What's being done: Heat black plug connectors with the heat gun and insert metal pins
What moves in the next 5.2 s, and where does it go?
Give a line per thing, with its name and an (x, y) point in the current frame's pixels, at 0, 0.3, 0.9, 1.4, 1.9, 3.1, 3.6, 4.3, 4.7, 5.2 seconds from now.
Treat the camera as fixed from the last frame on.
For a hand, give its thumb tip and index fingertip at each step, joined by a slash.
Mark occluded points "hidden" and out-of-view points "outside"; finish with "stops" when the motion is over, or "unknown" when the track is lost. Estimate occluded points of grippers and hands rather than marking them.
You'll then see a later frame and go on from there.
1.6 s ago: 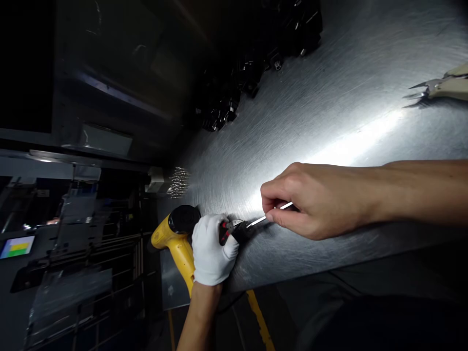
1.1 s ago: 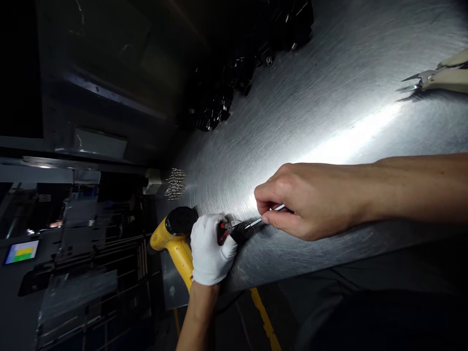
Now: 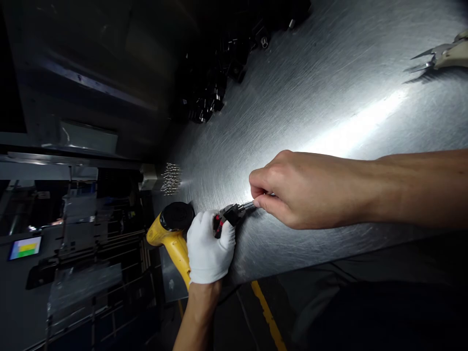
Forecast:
red and black cutters: (219, 222) (218, 222) (218, 221) (218, 220) (221, 223) (227, 226) (233, 229) (227, 225) (225, 224) (223, 224)
black plug connector: (233, 214) (231, 214) (231, 213) (230, 212) (238, 223) (248, 238) (255, 247) (248, 236) (246, 230) (244, 228)
L-shaped metal rod: (269, 194) (269, 193) (269, 193) (270, 192) (276, 199) (286, 213) (290, 220) (286, 210) stops
small metal pin sleeve: (242, 207) (241, 206) (240, 206) (240, 205) (247, 218) (259, 238) (267, 249) (255, 238) (251, 234) (247, 231)
left hand: (229, 218)/(222, 223) (228, 217)/(222, 222) (227, 217)/(221, 225) (227, 217)/(221, 226) (233, 223)/(225, 222) (240, 231)/(231, 220) (246, 241)/(234, 221) (239, 229)/(230, 220) (236, 226)/(228, 220) (233, 226)/(227, 220)
right hand: (265, 198)/(270, 208) (263, 198)/(269, 208) (262, 197)/(267, 206) (263, 196)/(266, 206) (269, 205)/(274, 216) (279, 220)/(294, 229) (284, 221)/(308, 237) (276, 222)/(287, 230) (275, 220)/(283, 230) (272, 220)/(280, 227)

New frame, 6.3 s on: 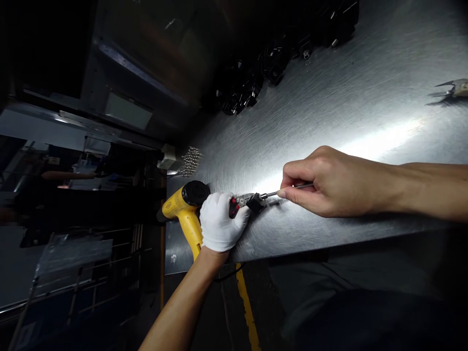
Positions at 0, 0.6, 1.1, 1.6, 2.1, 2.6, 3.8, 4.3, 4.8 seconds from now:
red and black cutters: (235, 204) (234, 202) (236, 201) (237, 204) (235, 201) (236, 200) hidden outside (231, 206)
L-shaped metal rod: (301, 185) (289, 188) (290, 185) (295, 179) (301, 175) (302, 177) (300, 141) (307, 154) (305, 203)
small metal pin sleeve: (264, 196) (261, 189) (263, 186) (264, 179) (272, 177) (271, 180) (279, 136) (279, 152) (268, 177)
right hand: (286, 192)/(289, 199) (285, 190)/(295, 197) (286, 187)/(291, 193) (286, 180)/(295, 187) (280, 181)/(287, 186) (280, 186)/(286, 188) (281, 134)/(296, 141) (284, 155)/(288, 159) (283, 185)/(279, 190)

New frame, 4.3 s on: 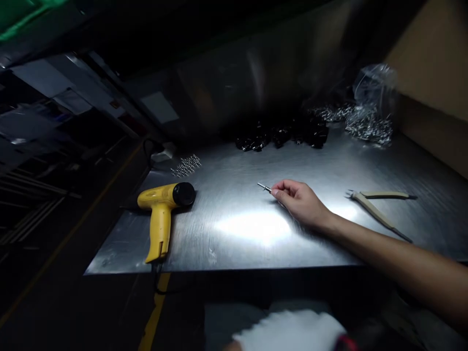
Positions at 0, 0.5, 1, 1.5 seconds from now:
red and black cutters: (347, 343) (219, 213) (220, 218) (220, 218)
L-shaped metal rod: (284, 197) (275, 222) (256, 244) (266, 216)
small metal pin sleeve: (268, 189) (260, 200) (246, 228) (255, 208)
left hand: (322, 337)/(323, 330) (247, 220)/(244, 204) (248, 235)/(256, 224) (243, 234)/(240, 220)
right hand: (271, 192)/(272, 196) (268, 206)/(262, 210) (251, 232)/(257, 248) (258, 210)/(260, 217)

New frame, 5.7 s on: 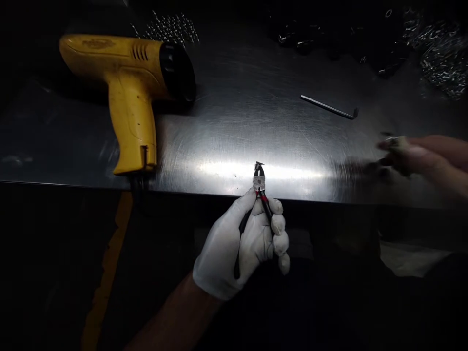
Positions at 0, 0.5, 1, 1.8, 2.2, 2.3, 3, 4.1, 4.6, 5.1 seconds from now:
red and black cutters: (261, 201) (256, 201) (255, 200) (244, 200) (250, 201) (254, 203) (249, 205) stops
small metal pin sleeve: (259, 166) (252, 166) stops
cream-handled cutters: hidden (283, 167) (276, 165) (277, 168) (279, 168) (275, 159) (276, 167) (272, 167) (271, 165) (268, 167)
left hand: (257, 193)/(284, 209) (258, 192)/(273, 203) (259, 194)/(271, 202) (249, 201)/(250, 201) (248, 194)/(266, 204) (251, 194)/(273, 206) (246, 205)/(257, 205) (249, 207)/(259, 209) (249, 202)/(260, 205) (247, 206)/(258, 203)

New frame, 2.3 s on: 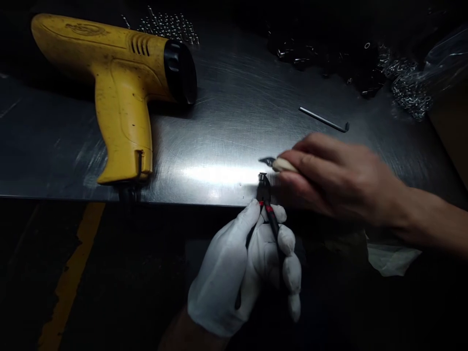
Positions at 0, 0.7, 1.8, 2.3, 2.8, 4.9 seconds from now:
red and black cutters: (265, 213) (258, 214) (258, 213) (258, 212) (256, 211) (252, 213)
cream-handled cutters: (288, 167) (286, 175) (280, 174) (276, 173) (273, 174) (278, 173)
left hand: (259, 202)/(286, 215) (251, 213)/(269, 215) (255, 216)/(273, 219) (255, 211)/(273, 214) (254, 215)/(271, 212) (248, 216)/(260, 224)
right hand: (288, 179)/(279, 162) (281, 176)/(297, 189) (276, 181)/(294, 193) (271, 161)/(295, 166) (270, 174)/(296, 177) (277, 177)/(304, 196)

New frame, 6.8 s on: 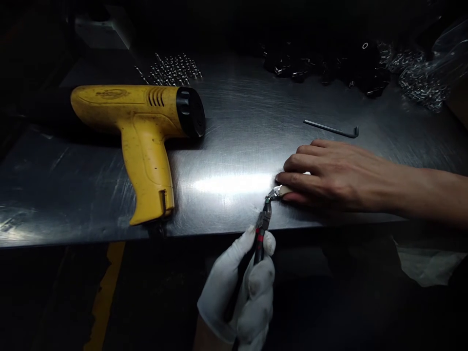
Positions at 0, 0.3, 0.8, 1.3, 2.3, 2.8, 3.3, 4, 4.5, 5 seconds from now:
red and black cutters: (259, 241) (260, 241) (260, 240) (260, 240) (259, 241) (259, 241) (265, 242) (281, 264) (320, 272) (294, 261)
small metal pin sleeve: (268, 202) (270, 203) (271, 203) (272, 204) (272, 205) (272, 204) (276, 204) (281, 214) (315, 216) (297, 219)
cream-handled cutters: (288, 189) (286, 190) (274, 191) (278, 192) (274, 194) (281, 195) (291, 176) (322, 242) (355, 254) (347, 255)
left hand: (254, 236)/(268, 246) (251, 232)/(270, 245) (251, 227)/(268, 253) (253, 227)/(270, 254) (254, 224)/(270, 258) (255, 227)/(271, 259) (258, 225)/(278, 257) (281, 270)/(299, 263) (354, 288)/(334, 284) (308, 263)/(304, 275)
right hand: (292, 198)/(281, 185) (297, 188)/(283, 185) (285, 187)/(288, 180) (287, 184)/(292, 187) (276, 188)/(293, 190) (296, 191)/(289, 192) (294, 184)/(287, 180) (297, 285)/(294, 266) (329, 273)/(329, 269) (342, 258)/(322, 256)

